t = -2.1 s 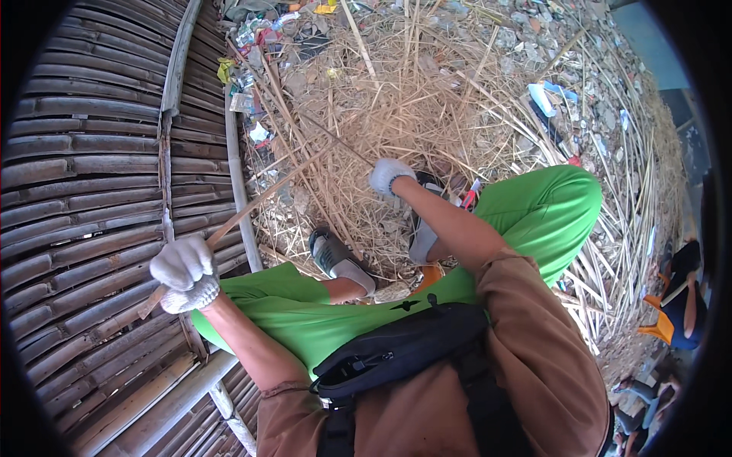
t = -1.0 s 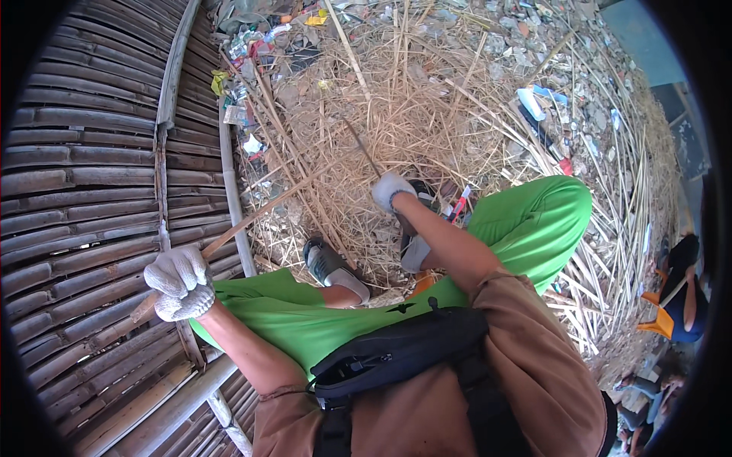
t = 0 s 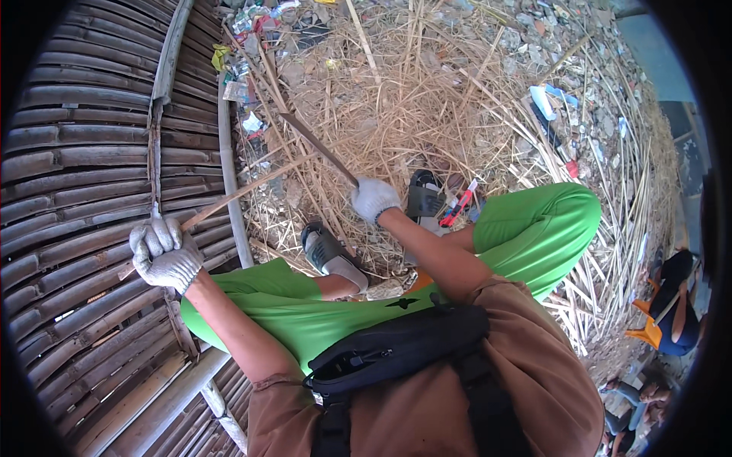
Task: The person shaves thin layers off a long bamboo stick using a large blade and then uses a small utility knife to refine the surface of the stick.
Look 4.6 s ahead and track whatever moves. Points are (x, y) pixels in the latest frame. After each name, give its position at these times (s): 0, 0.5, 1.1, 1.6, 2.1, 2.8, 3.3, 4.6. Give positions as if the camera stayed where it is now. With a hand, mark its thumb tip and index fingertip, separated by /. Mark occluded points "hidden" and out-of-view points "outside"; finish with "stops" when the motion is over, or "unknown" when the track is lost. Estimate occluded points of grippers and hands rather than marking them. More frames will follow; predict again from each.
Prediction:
long thin bamboo stick: (238, 193) (233, 201) (231, 204) (234, 215) (242, 198) (246, 197) (248, 193) (224, 213)
machete with curved wooden handle: (339, 167) (332, 166) (328, 181) (340, 181) (351, 161) (393, 152) (388, 154) (300, 204)
left hand: (139, 247)/(143, 243) (151, 223)/(161, 238) (135, 231)/(150, 254) (140, 252)/(147, 246) (138, 231)/(154, 261) (143, 230)/(157, 245) (141, 222)/(153, 236) (138, 253)/(133, 241)
right hand: (352, 190)/(359, 190) (347, 193)/(353, 191) (330, 199)/(339, 200) (345, 198)/(354, 199) (356, 184)/(362, 183) (396, 176)/(401, 174) (386, 185)/(390, 183) (307, 226)/(320, 228)

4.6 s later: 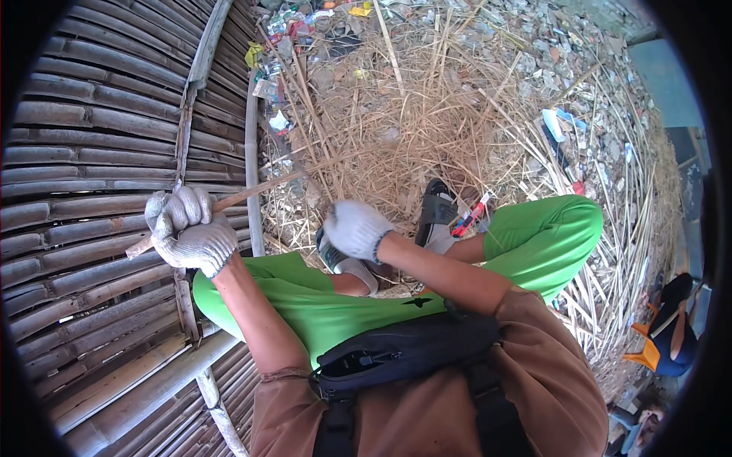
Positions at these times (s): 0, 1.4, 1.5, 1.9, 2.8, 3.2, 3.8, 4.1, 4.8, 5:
long thin bamboo stick: (258, 189) (286, 186) (278, 190) (285, 183) (256, 165) (506, 83) (482, 125) (442, 142) (250, 209) (262, 218)
machete with curved wooden handle: (324, 198) (408, 168) (354, 179) (409, 175) (351, 124) (451, 89) (463, 112) (423, 121) (411, 199) (434, 187)
left hand: (163, 216)/(161, 203) (174, 226)/(171, 215) (172, 231)/(170, 220) (171, 224)/(173, 220) (84, 318)/(29, 144) outside (294, 401)/(232, 364) (250, 207)/(266, 191) (110, 276)/(119, 249) (128, 261)/(142, 231)
right hand: (330, 218)/(340, 223) (413, 198)/(419, 200) (375, 200)/(381, 204) (405, 217)/(409, 213) (351, 156)/(363, 147) (437, 104)/(416, 116) (456, 119)/(426, 129) (422, 134)/(394, 144) (401, 213)/(393, 225) (420, 202)/(412, 211)

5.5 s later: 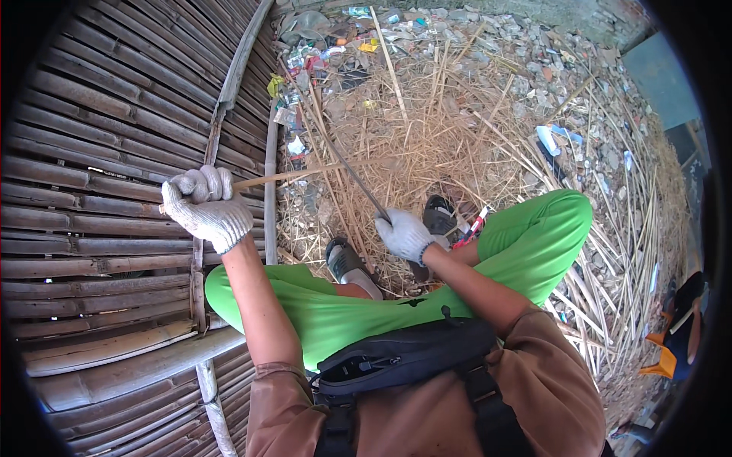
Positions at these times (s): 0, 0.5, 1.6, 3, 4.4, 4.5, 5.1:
long thin bamboo stick: (269, 178) (284, 173) (287, 185) (295, 185) (306, 170) (300, 171) (292, 150)
machete with curved wooden handle: (369, 195) (333, 186) (329, 199) (340, 202) (412, 195) (394, 185) (363, 185)
left hand: (167, 181)/(189, 192) (173, 173)/(196, 193) (175, 178)/(200, 196) (178, 186)/(207, 207) (170, 171)/(194, 194) (170, 175)/(192, 197) (171, 124)/(187, 148)
right hand: (378, 218)/(381, 220) (341, 212)/(348, 210) (348, 222)/(356, 221) (345, 217)/(354, 220) (398, 213)/(401, 215) (390, 215)/(395, 216) (364, 203)/(370, 209)

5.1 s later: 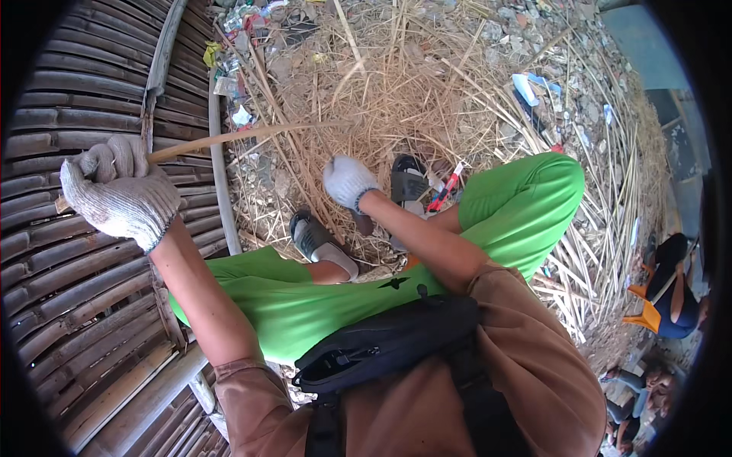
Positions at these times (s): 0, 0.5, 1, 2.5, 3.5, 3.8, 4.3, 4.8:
long thin bamboo stick: (229, 137) (238, 126) (232, 133) (228, 147) (237, 126) (256, 120) (242, 127) (235, 120)
machete with curved wooden handle: (326, 151) (350, 152) (362, 158) (244, 156) (344, 143) (343, 151) (351, 153) (358, 150)
left hand: (75, 151)/(99, 174) (77, 144)/(100, 163) (76, 144)/(96, 162) (76, 165)/(101, 185) (60, 162)/(101, 160) (58, 188)/(118, 156) (61, 198)/(110, 168) (63, 179)/(114, 150)
right hand: (328, 172)/(336, 176) (346, 173)/(349, 175) (364, 193)/(368, 192) (292, 183)/(302, 179) (345, 166)/(350, 170) (340, 163)/(345, 168) (342, 174)/(347, 175) (353, 170)/(356, 173)

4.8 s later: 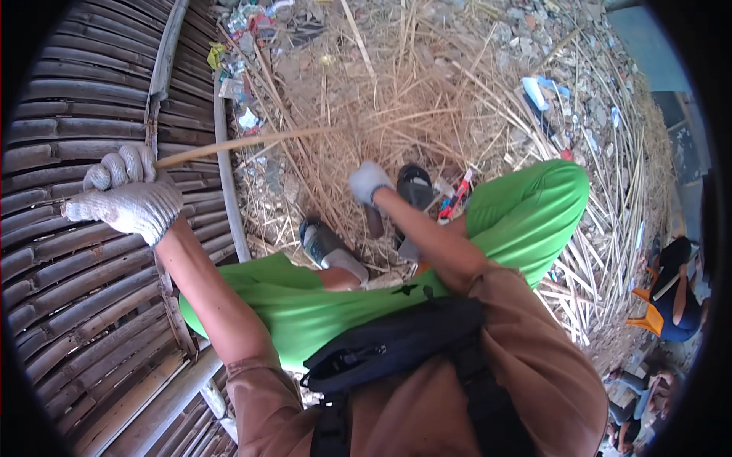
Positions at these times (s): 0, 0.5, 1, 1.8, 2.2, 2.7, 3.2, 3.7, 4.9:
long thin bamboo stick: (231, 144) (217, 161) (235, 143) (230, 152) (229, 150) (234, 150) (226, 155) (208, 153) (220, 159)
machete with curved wooden handle: (359, 158) (350, 166) (359, 157) (238, 167) (330, 171) (347, 165) (342, 168) (366, 160) (336, 162)
left hand: (60, 221)/(109, 185) (60, 232)/(109, 195) (64, 207)/(116, 178) (58, 226)/(106, 188) (59, 214)/(107, 183) (58, 217)/(110, 197) (60, 227)/(111, 200) (68, 205)/(108, 169) (99, 174)/(110, 189)
right hand: (354, 178)/(358, 180) (354, 195)/(359, 194) (362, 189)/(367, 187) (287, 194)/(297, 190) (333, 187)/(339, 189) (347, 185)/(353, 187) (346, 194)/(350, 195) (379, 193)/(378, 191) (335, 182)/(342, 186)

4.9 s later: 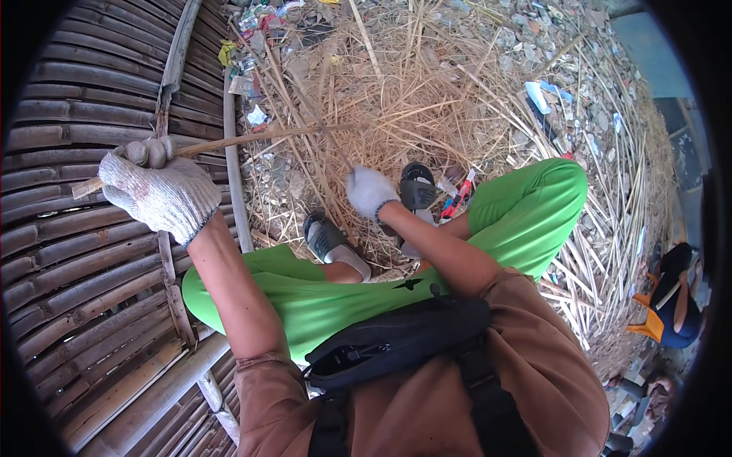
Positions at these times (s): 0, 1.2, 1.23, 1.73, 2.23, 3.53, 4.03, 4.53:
long thin bamboo stick: (236, 141) (247, 135) (247, 135) (242, 147) (237, 153) (268, 134) (245, 151) (245, 151)
machete with curved wooden handle: (343, 158) (342, 165) (330, 164) (325, 163) (306, 160) (398, 150) (378, 153) (331, 157)
left hand: (119, 145)/(127, 162) (112, 147)/(124, 167) (111, 147)/(124, 167) (109, 176)/(123, 189) (109, 186)/(123, 191) (134, 149)/(142, 155) (118, 178)/(126, 186) (109, 177)/(126, 192)
right hand: (342, 176)/(348, 181) (352, 185)/(355, 187) (335, 176)/(339, 180) (334, 187)/(338, 190) (308, 175)/(315, 181) (393, 184)/(400, 182) (380, 188)/(383, 186) (338, 180)/(343, 182)

